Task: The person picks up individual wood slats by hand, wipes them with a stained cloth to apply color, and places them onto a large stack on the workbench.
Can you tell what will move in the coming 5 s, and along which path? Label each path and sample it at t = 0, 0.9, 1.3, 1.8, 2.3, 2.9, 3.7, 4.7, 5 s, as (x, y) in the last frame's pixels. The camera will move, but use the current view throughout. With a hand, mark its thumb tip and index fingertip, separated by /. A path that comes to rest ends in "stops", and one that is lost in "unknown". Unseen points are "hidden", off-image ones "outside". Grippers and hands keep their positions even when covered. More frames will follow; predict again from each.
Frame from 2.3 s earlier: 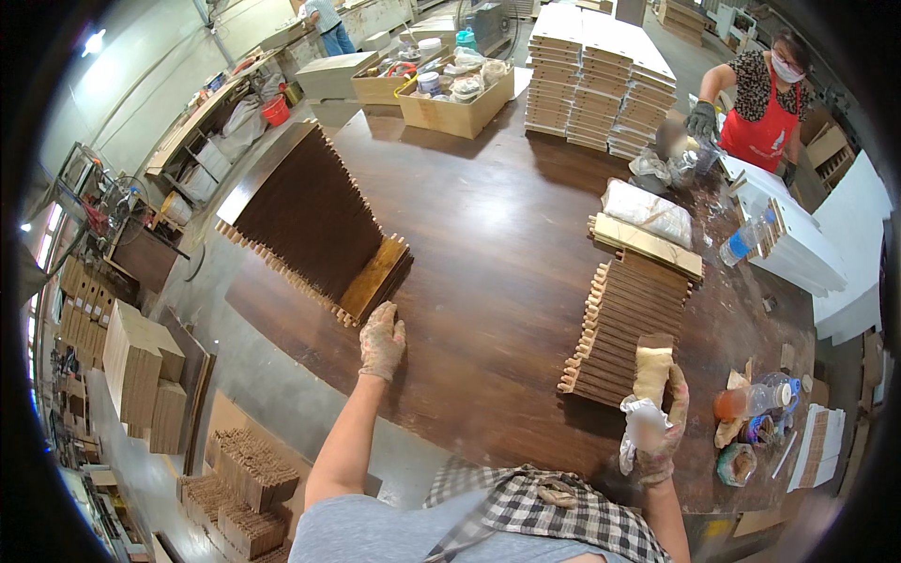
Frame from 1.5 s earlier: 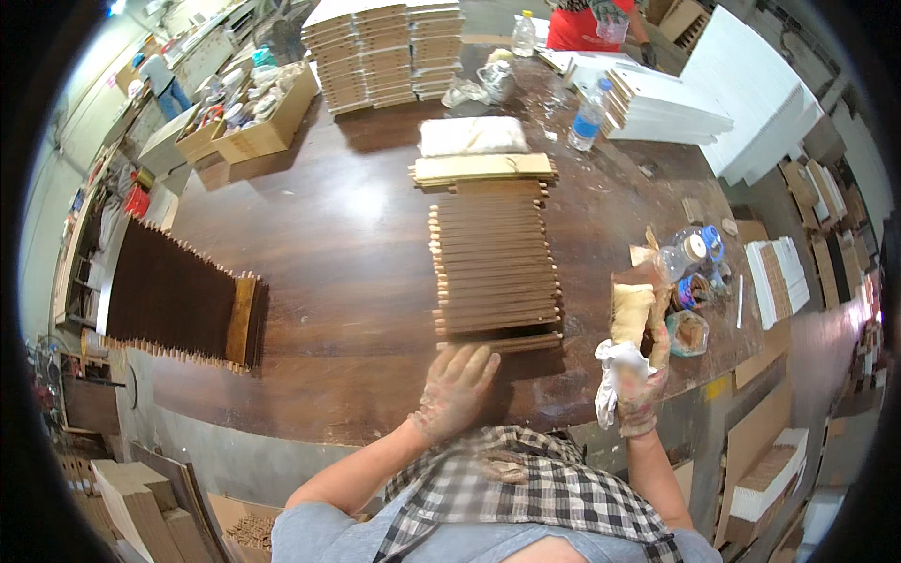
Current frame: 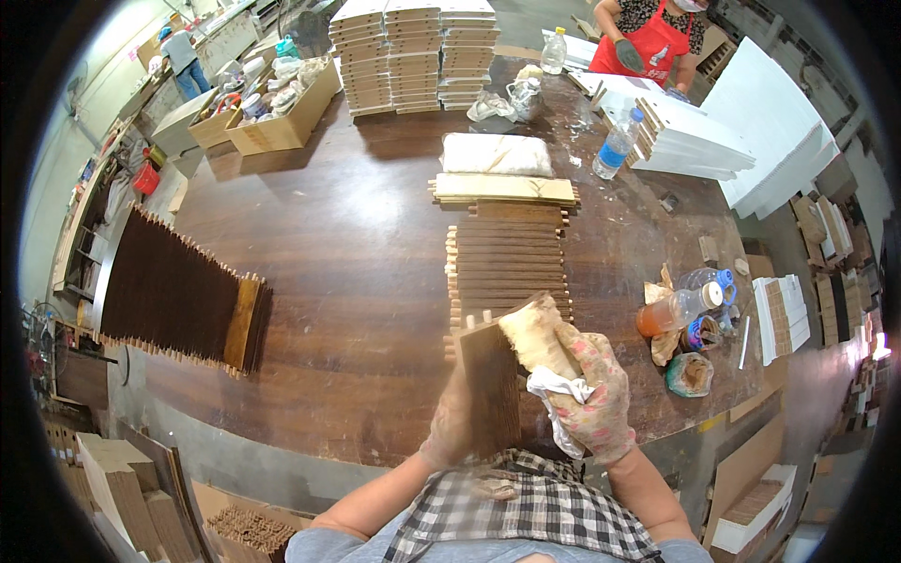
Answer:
yellow sponge pad with white cloth: (546, 359) (534, 352) (590, 311) (595, 208) (487, 386) (566, 359) (450, 320) (505, 404) (528, 398)
dark wood slat with dowels: (489, 387) (485, 376) (483, 370) (482, 350) (437, 300) (424, 301) (499, 335) (416, 334) (424, 332)
left hand: (459, 369)/(490, 345) (486, 374)/(478, 339) (452, 343)/(507, 347) (448, 324)/(507, 327) (399, 271)/(451, 259) (383, 273)/(447, 264) (455, 310)/(511, 304) (382, 300)/(437, 286) (388, 297)/(449, 281)
right hand: (547, 381)/(567, 328) (530, 386)/(549, 323) (583, 340)/(613, 278) (583, 238)/(623, 189) (516, 412)/(500, 390) (565, 393)/(570, 346) (454, 351)/(468, 306) (524, 431)/(511, 400) (539, 425)/(531, 390)

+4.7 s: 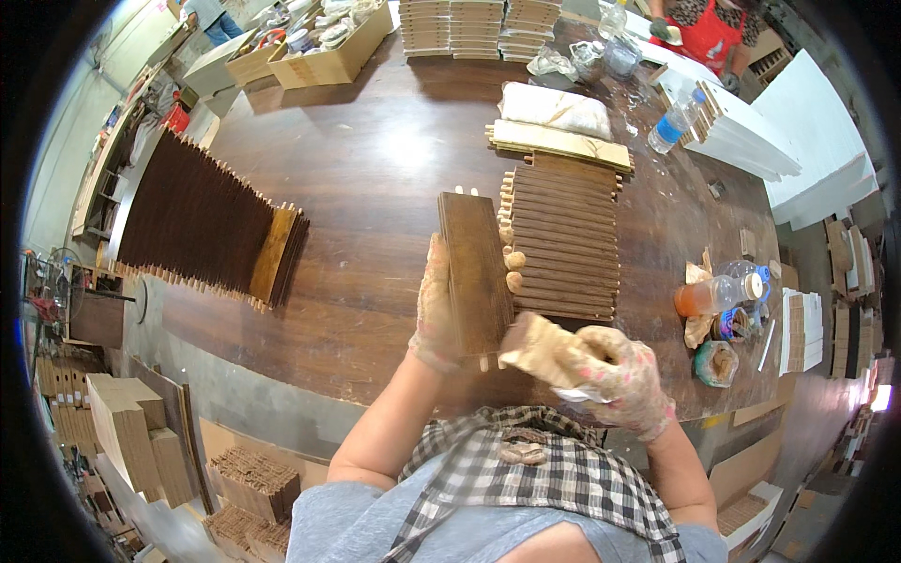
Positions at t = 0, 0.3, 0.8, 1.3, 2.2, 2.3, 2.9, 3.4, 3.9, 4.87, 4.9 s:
yellow sponge pad with white cloth: (552, 359) (574, 356) (583, 372) (623, 274) (611, 291) (629, 288) (617, 182) (526, 224) (603, 196) (471, 277) (458, 302)
dark wood slat with dowels: (474, 273) (487, 270) (504, 269) (538, 309) (551, 308) (545, 314) (562, 322) (557, 315) (549, 305) (550, 309) (549, 301)
left hand: (436, 236)/(495, 228) (443, 233)/(509, 224) (458, 232)/(520, 223) (495, 265)/(555, 282) (533, 304)/(545, 266) (525, 288)/(554, 285) (544, 291)/(566, 290) (539, 260)/(571, 256) (517, 267)/(561, 272) (520, 268)/(556, 261) (514, 266)/(551, 258)
right hand: (565, 391)/(561, 355) (579, 386)/(580, 347) (590, 399)/(591, 361) (614, 298)/(638, 248) (607, 318)/(628, 265) (618, 305)/(648, 259) (599, 207)/(650, 153) (505, 277)/(522, 233) (586, 220)/(622, 173) (473, 311)/(508, 249) (456, 341)/(491, 273)

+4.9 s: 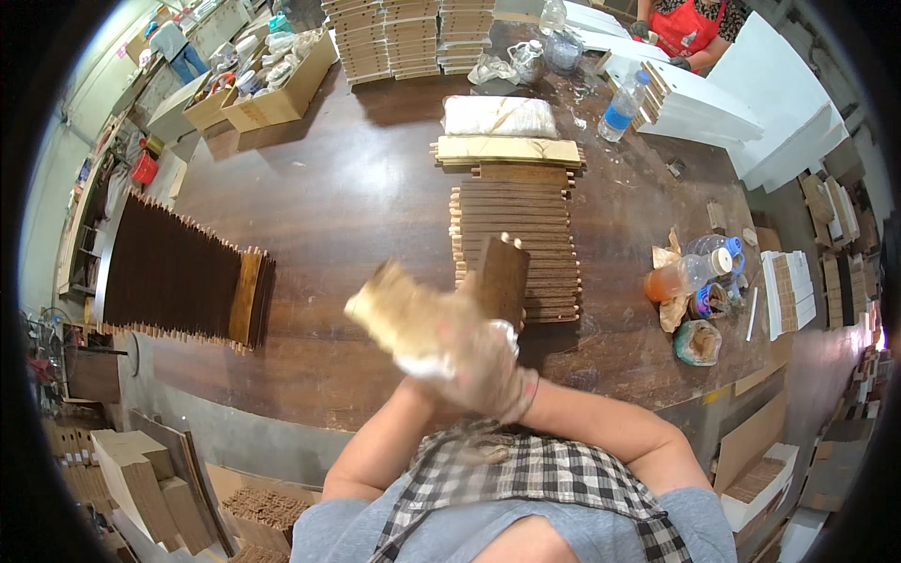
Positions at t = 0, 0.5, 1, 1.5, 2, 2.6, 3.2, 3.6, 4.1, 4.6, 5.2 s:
yellow sponge pad with white cloth: (408, 325) (423, 300) (363, 377) (475, 301) (597, 297) (645, 342) (619, 339) (574, 358) (551, 375) (548, 387) (577, 347)
dark wood slat with dowels: (494, 312) (472, 298) (437, 313) (246, 289) (242, 296) stops
dark wood slat with dowels: (535, 318) (535, 318) (535, 318) (535, 318) (535, 318) (527, 350) (486, 352) (450, 320) (456, 324) (446, 310) (454, 317)
left hand: (465, 281)/(503, 267) (436, 281)/(475, 271) (421, 308)/(415, 284) (269, 290)/(254, 266) (397, 320)/(395, 283) (521, 367)/(519, 324) (504, 351)/(483, 305) (417, 276)/(464, 252) (402, 281)/(476, 272) (395, 274)/(453, 258) (400, 278)/(480, 271)
right hand: (414, 361)/(434, 294) (421, 351)/(434, 323) (387, 403)/(372, 335) (481, 329)/(494, 260) (590, 311)/(625, 265) (636, 361)/(670, 321) (613, 359)/(634, 305) (573, 382)/(585, 331) (556, 402)/(560, 353) (553, 415)/(546, 386) (574, 381)/(591, 328)

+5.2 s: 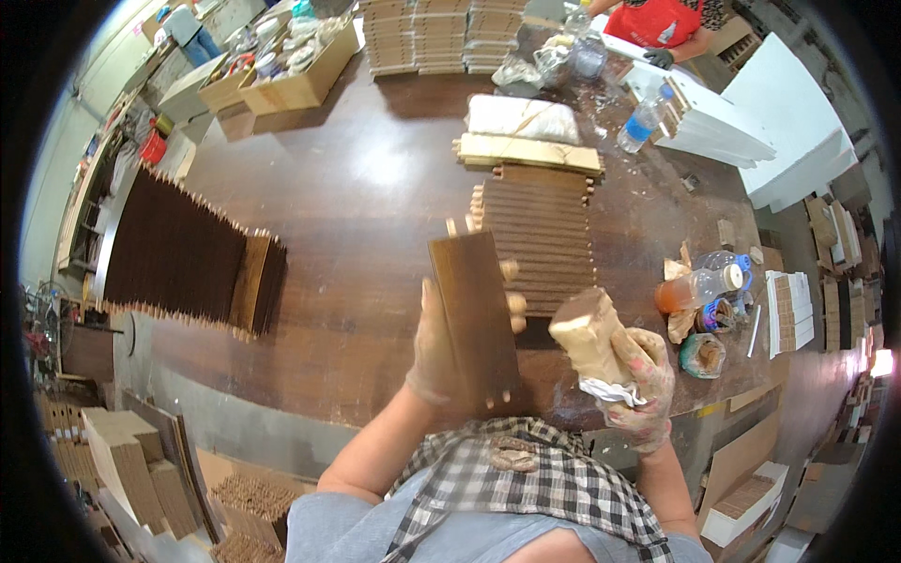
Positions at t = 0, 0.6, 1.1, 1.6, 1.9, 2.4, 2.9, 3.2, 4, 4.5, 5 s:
yellow sponge pad with white cloth: (597, 353) (517, 319) (565, 308) (615, 357) (469, 300) (502, 260) (586, 273) (598, 325) (597, 343) (522, 325) (491, 330)
dark wood slat with dowels: (476, 317) (499, 353) (503, 325) (495, 302) (537, 333) (525, 337) (485, 304) (469, 318) (477, 319) (496, 344) (510, 331)
left hand: (425, 274)/(504, 272) (465, 296)/(530, 294) (451, 286)/(516, 294) (446, 261)/(510, 258) (523, 301)/(549, 289) (501, 274)/(525, 270) (456, 254)/(491, 254) (420, 263)/(481, 249) (429, 264)/(498, 269) (473, 284)/(527, 268) (481, 300)/(518, 290)
right hand: (591, 386)/(612, 335) (523, 363)/(535, 304) (565, 344)/(575, 289) (597, 395)/(627, 333) (478, 338)/(491, 296) (497, 295)/(529, 250) (597, 282)/(583, 261) (589, 370)/(616, 299) (595, 374)/(609, 325) (526, 370)/(540, 305) (504, 359)/(506, 318)

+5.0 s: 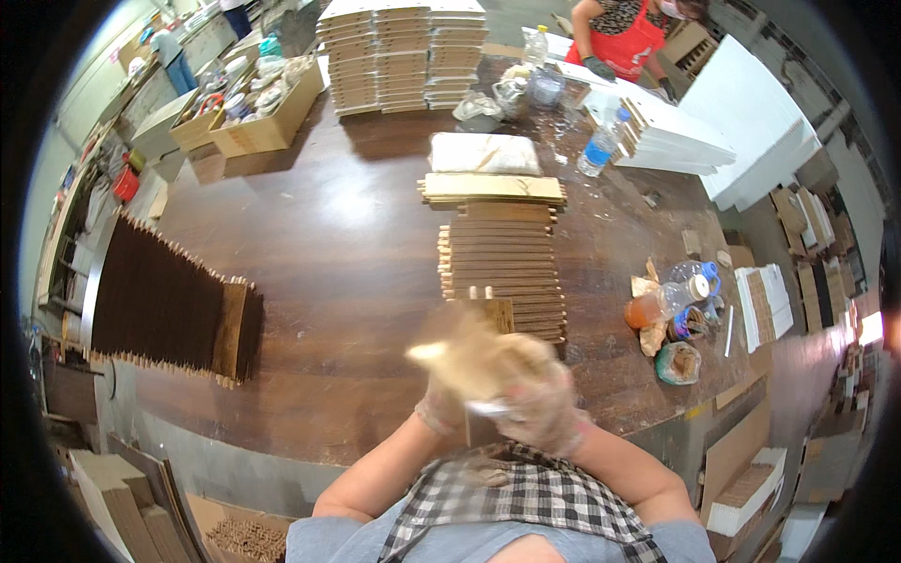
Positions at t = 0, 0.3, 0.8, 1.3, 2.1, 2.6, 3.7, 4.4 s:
yellow sponge pad with white cloth: (467, 366) (555, 213) (408, 417) (499, 333) (516, 335) (536, 353) (631, 383) (585, 371)
dark wood slat with dowels: (486, 366) (503, 388) (451, 326) (342, 343) (229, 319) (229, 328) stops
dark wood slat with dowels: (509, 341) (509, 341) (509, 341) (509, 341) (509, 341) (509, 341) (501, 377) (489, 394)
left hand: (456, 338)/(491, 324) (485, 327)/(516, 321) (408, 277)/(463, 287) (366, 348)/(327, 315) (248, 343)/(227, 313) (299, 339)/(296, 329) (511, 398)/(502, 354) (465, 367)/(496, 354)
right hand: (482, 392)/(480, 355) (541, 243)/(573, 195) (424, 430)/(409, 394) (499, 366)/(526, 296) (515, 352)/(534, 305) (537, 372)/(555, 321) (629, 399)/(647, 359) (582, 399)/(598, 352)

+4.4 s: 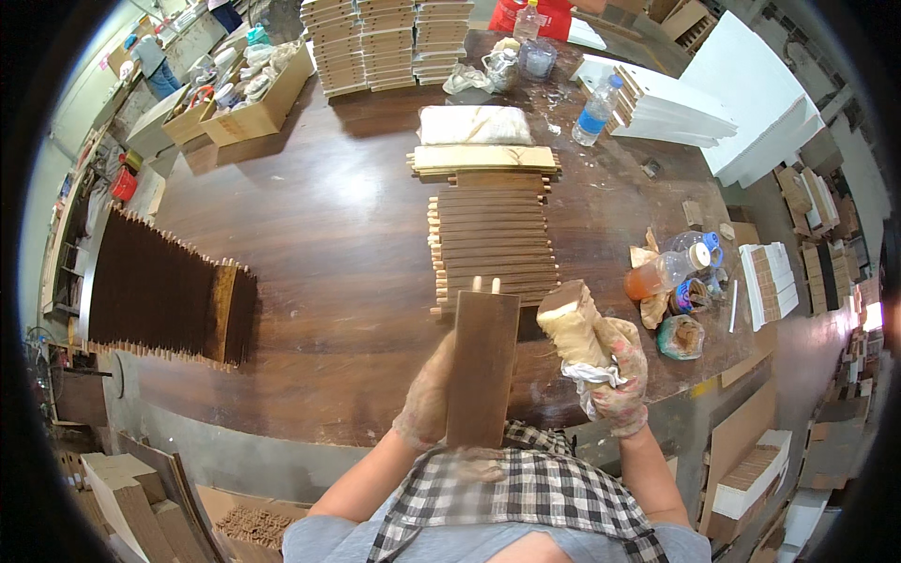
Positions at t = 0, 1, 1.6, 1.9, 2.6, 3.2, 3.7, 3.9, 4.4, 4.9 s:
yellow sponge pad with white cloth: (579, 342) (578, 314) (525, 339) (561, 317) (511, 392) (554, 337) (558, 186) (458, 247) (553, 296) (464, 378)
dark wood slat with dowels: (481, 369) (483, 356) (480, 357) (473, 348) (451, 311) (467, 314) (492, 349) (488, 339) (430, 298) (430, 299)
left hand: (450, 339)/(485, 326) (458, 332)/(487, 312) (469, 350)/(476, 305) (443, 320)/(488, 315) (407, 279)/(462, 272) (429, 281)/(482, 279) (467, 309)/(511, 312) (453, 306)/(494, 303) (393, 272)/(441, 254) (386, 271)/(443, 253)
right hand: (576, 372)/(592, 322) (575, 340)/(595, 291) (523, 373)/(543, 318) (552, 342)/(577, 293) (539, 415)/(523, 397) (555, 395)/(568, 335) (546, 210)/(580, 161) (457, 282)/(478, 224) (552, 335)/(584, 271) (495, 405)/(480, 383)

